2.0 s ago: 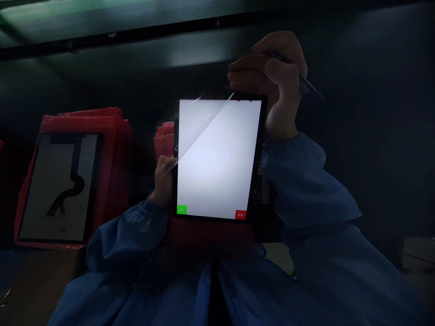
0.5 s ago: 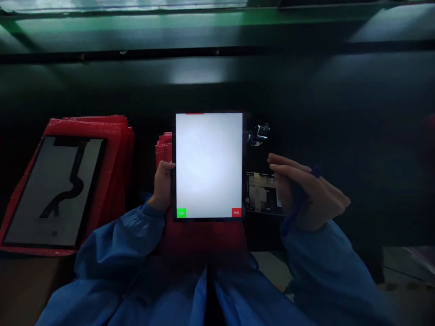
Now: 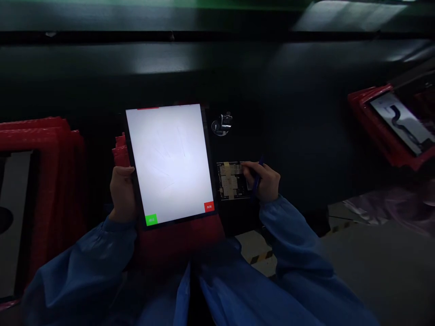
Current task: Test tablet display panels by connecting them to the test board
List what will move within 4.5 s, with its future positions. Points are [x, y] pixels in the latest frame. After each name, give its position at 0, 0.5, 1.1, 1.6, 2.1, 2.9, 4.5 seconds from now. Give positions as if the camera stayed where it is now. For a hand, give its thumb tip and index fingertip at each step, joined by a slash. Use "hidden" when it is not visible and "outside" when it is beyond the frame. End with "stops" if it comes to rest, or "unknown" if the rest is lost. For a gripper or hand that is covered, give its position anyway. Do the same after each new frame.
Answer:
tablet display panel: hidden hidden [172, 213] [161, 210] [165, 202] [163, 202] hidden
blue marker pen: [257, 180] [255, 180] [214, 142] [216, 167] [227, 180] [242, 177] [242, 190]
orange ribbon cable: hidden hidden hidden [206, 181] [207, 180] [210, 174] [178, 190]
right hand: [245, 167]/[240, 164] [245, 167]/[240, 163] [195, 159]/[186, 159] [194, 174]/[197, 146] [198, 180]/[213, 174] [207, 169]/[224, 170] [243, 188]/[234, 177]

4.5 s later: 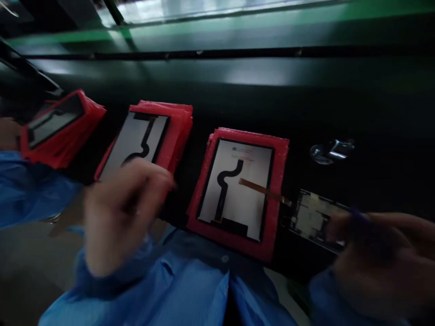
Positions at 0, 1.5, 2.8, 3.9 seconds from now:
blue marker pen: [370, 231] [308, 217] [307, 208] [304, 209]
orange ribbon cable: [264, 191] [268, 196] [275, 192] [274, 192]
left hand: [162, 167]/[170, 183] [257, 159]/[238, 182] [266, 188]/[262, 195] [268, 189]/[264, 198]
right hand: [380, 229]/[354, 212] [276, 200]/[289, 204] [268, 188]/[287, 194] [268, 189]/[287, 196]

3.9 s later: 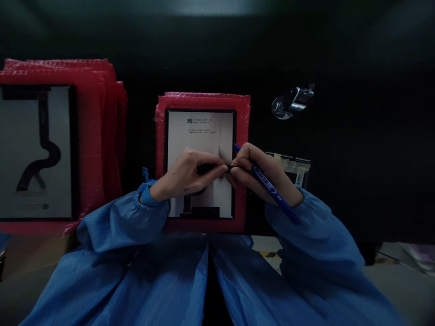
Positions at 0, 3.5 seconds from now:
tablet display panel: [200, 163] [189, 150]
blue marker pen: [267, 184] [312, 182]
orange ribbon cable: [236, 168] [251, 168]
left hand: [229, 168]/[226, 178] [140, 114]/[149, 114]
right hand: [229, 168]/[249, 172] [301, 162]/[295, 158]

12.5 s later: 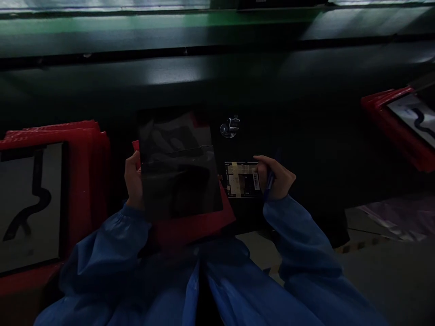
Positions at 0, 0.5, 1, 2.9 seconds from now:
tablet display panel: [179, 165] [196, 207] [184, 199] hidden
blue marker pen: [270, 181] [225, 131] [260, 137] [230, 171]
right hand: [259, 162]/[250, 158] [209, 153]/[205, 155] [228, 141]/[237, 126] [202, 171]/[218, 168]

